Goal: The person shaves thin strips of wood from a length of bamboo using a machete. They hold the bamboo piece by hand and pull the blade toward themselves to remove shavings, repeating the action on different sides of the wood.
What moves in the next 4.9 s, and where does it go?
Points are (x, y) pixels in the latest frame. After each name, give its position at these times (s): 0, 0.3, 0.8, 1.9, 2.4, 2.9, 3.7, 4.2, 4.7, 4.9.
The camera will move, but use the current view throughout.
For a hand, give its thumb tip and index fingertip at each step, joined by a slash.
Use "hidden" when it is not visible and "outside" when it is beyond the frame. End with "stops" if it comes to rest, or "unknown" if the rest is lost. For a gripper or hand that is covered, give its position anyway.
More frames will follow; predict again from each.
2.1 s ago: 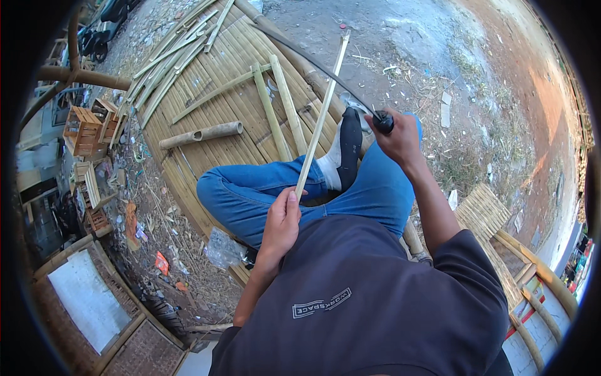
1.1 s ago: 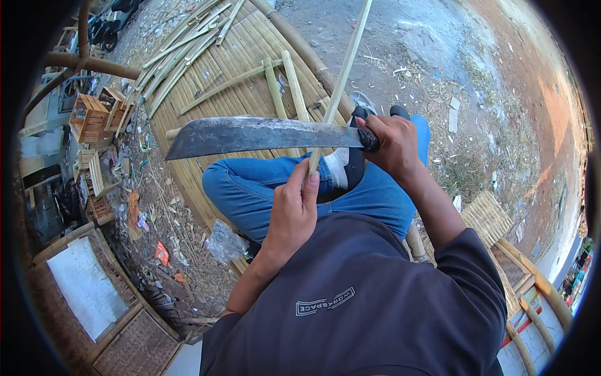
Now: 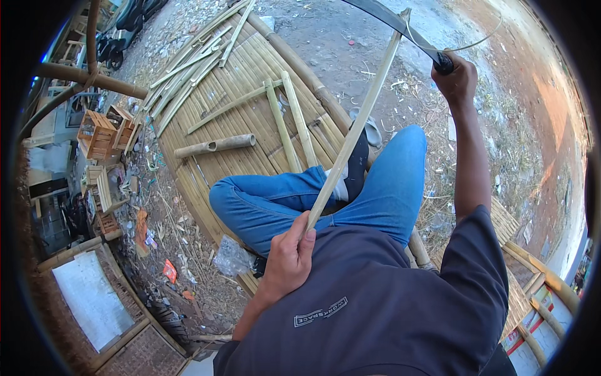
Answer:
machete with black handle: (391, 20) (362, 41) (373, 19) (345, 69) (385, 47) (397, 53) (346, 79) (379, 79) (393, 75) (375, 70)
long pale bamboo strip: (357, 130) (346, 126) (352, 125) (341, 155) (355, 165) (334, 164) (348, 165) (371, 155) (376, 147) (361, 149)
left hand: (314, 228)/(309, 212) (306, 218)/(310, 213) (308, 212)/(313, 214) (312, 230)/(308, 235) (318, 243)/(313, 244) (298, 237)/(301, 243) (285, 171)/(276, 169) (301, 127)/(296, 124) (352, 180)/(365, 194) (342, 191)/(352, 205)
right hand: (435, 60)/(438, 62) (424, 80)/(429, 80) (422, 64)/(427, 62) (399, 107)/(402, 106) (405, 93)/(409, 99) (400, 103)/(410, 116) (347, 144)/(345, 141) (374, 142)/(371, 141) (379, 133)/(377, 130) (367, 129)/(368, 128)

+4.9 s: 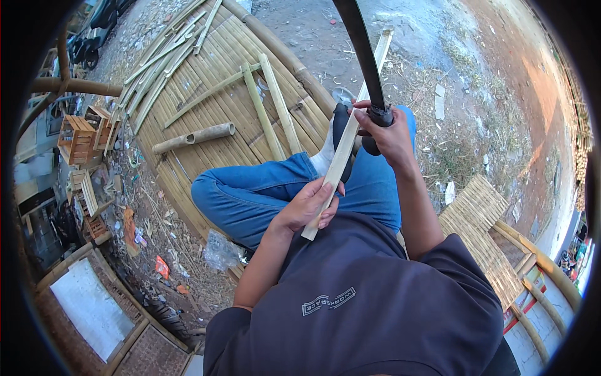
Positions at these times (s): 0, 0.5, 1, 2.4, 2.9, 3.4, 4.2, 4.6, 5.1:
machete with black handle: (362, 49) (299, 107) (273, 136) (377, 17) (323, 24) (285, 71) (342, 19) (303, 39) (325, 29)
long pale bamboo strip: (349, 134) (315, 113) (317, 123) (360, 145) (347, 125) (338, 133) (331, 139) (313, 128) (307, 140)
left hand: (331, 180)/(342, 194) (307, 161)/(317, 172) (312, 163)/(322, 179) (342, 208)/(345, 225) (331, 190)/(336, 206) (327, 204)/(330, 213) (314, 212)/(317, 222) (300, 206)/(306, 219) (288, 213)/(294, 226)
right hand: (355, 113)/(356, 111) (351, 144)/(366, 144) (349, 152)/(353, 145) (417, 59)/(421, 61) (391, 82)/(399, 81) (374, 94)/(382, 93) (412, 53)/(416, 50) (388, 57)/(391, 53) (395, 53)/(398, 50)

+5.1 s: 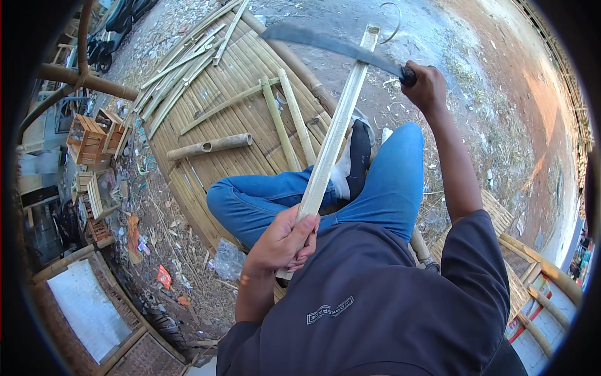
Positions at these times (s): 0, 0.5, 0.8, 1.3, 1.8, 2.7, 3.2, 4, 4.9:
machete with black handle: (343, 47) (355, 28) (353, 39) (366, 36) (388, 28) (359, 40) (392, 37) (393, 45) (401, 43)
long pale bamboo strip: (332, 146) (333, 148) (332, 147) (332, 154) (330, 163) (334, 176) (331, 175) (329, 181) (345, 186)
left hand: (312, 214)/(316, 227) (306, 218)/(313, 232) (310, 212)/(318, 224) (311, 218)/(318, 231) (309, 222)/(313, 233) (312, 230)/(315, 241) (294, 235)/(298, 247) (286, 249)/(289, 260) (299, 257)/(302, 269)
right hand: (406, 71)/(408, 69) (405, 70)/(409, 66) (406, 72)/(408, 68) (405, 74)/(411, 74) (387, 66)/(391, 55) (374, 83)/(388, 88) (384, 76)/(388, 80) (385, 83)/(389, 87) (403, 86)/(418, 90)

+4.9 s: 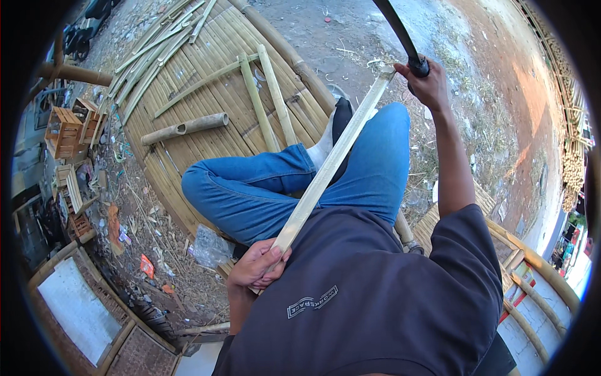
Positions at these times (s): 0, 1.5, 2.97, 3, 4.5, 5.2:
machete with black handle: (395, 23) (261, 146) (306, 84) (306, 86) (273, 87) (290, 166)
long pale bamboo strip: (329, 169) (298, 138) (311, 154) (311, 154) (291, 81) (284, 158)
left hand: (280, 246)/(285, 259) (288, 201)/(292, 213) (296, 210)/(296, 220) (295, 210)/(295, 220) (252, 152)/(239, 128) (195, 164)/(193, 139)
right hand: (394, 66)/(410, 72) (329, 160)/(333, 153) (383, 98)/(384, 93) (381, 100)/(383, 97) (328, 145)/(332, 133) (357, 155)/(349, 147)

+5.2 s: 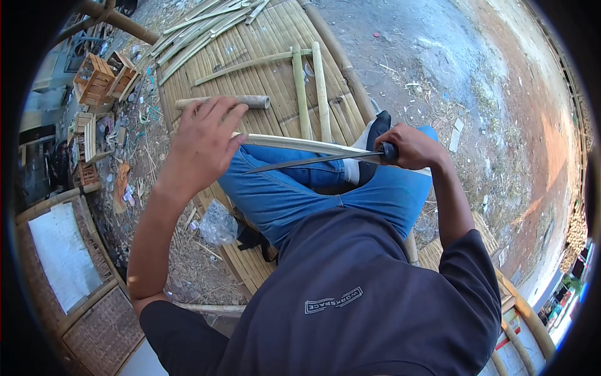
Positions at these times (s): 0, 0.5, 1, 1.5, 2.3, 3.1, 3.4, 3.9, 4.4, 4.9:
machete with black handle: (324, 159) (340, 138) (331, 98) (303, 116) (300, 97) (456, 30) (461, 51) (313, 78) (302, 90) (319, 68)
long pale bamboo strip: (324, 148) (318, 129) (319, 139) (329, 137) (335, 137) (369, 149) (298, 126) (336, 129) (339, 131) (351, 126)
left hand: (239, 132)/(243, 107) (258, 164)/(262, 168) (305, 172)/(309, 183) (330, 187)/(321, 185) (328, 210)/(327, 192) (310, 251)/(318, 223) (306, 192)/(295, 191) (332, 189)/(321, 188) (331, 197)/(329, 181) (332, 201)/(332, 180)
right hand: (388, 162)/(382, 153) (404, 149)/(405, 134) (366, 142)/(380, 139) (364, 147)/(371, 144) (381, 116)/(393, 120) (459, 63)/(466, 69) (456, 83)/(463, 92) (372, 114)/(383, 117) (376, 114)/(384, 115) (396, 99)/(405, 101)

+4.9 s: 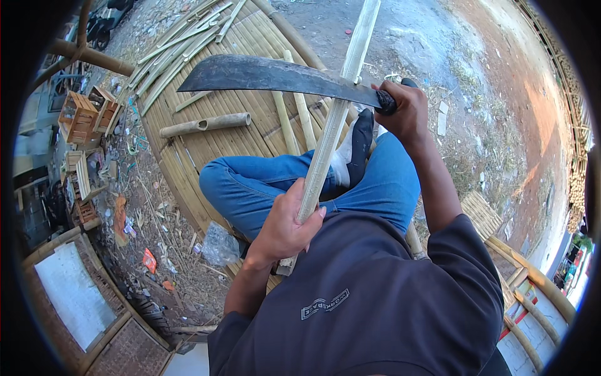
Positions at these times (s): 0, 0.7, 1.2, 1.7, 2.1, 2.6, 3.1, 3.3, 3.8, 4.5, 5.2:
machete with black handle: (291, 77) (465, 41) (315, 63) (285, 123) (303, 95) (439, 13) (392, 24) (306, 87) (286, 108) (421, 41) (337, 68)
long pale bamboo strip: (332, 132) (279, 139) (306, 137) (323, 143) (324, 140) (331, 151) (313, 142) (309, 144) (312, 137) (315, 150) (321, 140)
left hand: (323, 210)/(321, 189) (290, 216)/(283, 213) (306, 193)/(306, 195) (315, 190)/(312, 194) (315, 192)/(311, 195) (302, 225)/(301, 221) (305, 199)/(305, 203) (303, 195)/(301, 193) (302, 193)/(301, 189) (304, 207)/(306, 209) (326, 200)/(317, 199)
right hand: (374, 96)/(383, 96) (453, 67)/(459, 75) (377, 107)/(385, 106) (367, 131)/(368, 124) (383, 107)/(386, 99) (465, 52)/(468, 51) (433, 73)/(437, 74) (381, 110)/(384, 106) (370, 115)/(373, 108) (443, 78)/(450, 78) (377, 119)/(388, 124)

